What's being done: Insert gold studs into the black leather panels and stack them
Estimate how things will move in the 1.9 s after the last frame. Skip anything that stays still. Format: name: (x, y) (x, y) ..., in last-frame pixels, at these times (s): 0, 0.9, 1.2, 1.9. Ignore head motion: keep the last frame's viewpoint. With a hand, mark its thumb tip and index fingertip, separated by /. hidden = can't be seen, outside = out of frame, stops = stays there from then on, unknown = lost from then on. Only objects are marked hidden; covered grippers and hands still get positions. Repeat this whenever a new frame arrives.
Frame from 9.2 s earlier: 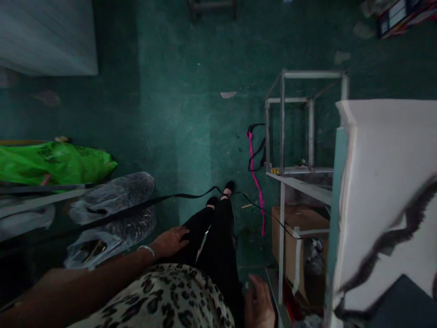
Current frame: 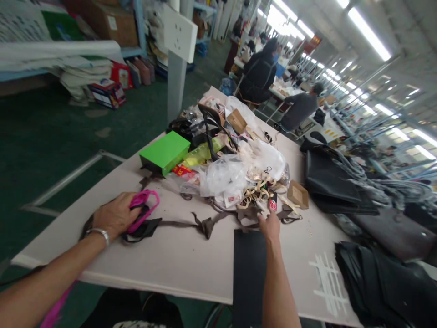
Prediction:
pink and black fabric strips: (141, 213) (142, 215) (142, 217) (156, 221)
long brown fabric strip: (229, 217) (209, 229) (195, 233) (173, 241)
left hand: (139, 205)/(140, 196) (140, 206)/(142, 200) (139, 207)/(142, 201) (156, 211)/(155, 212)
right hand: (261, 210)/(266, 207) (224, 230)/(219, 223) (211, 231)/(206, 222) (192, 247)/(208, 227)

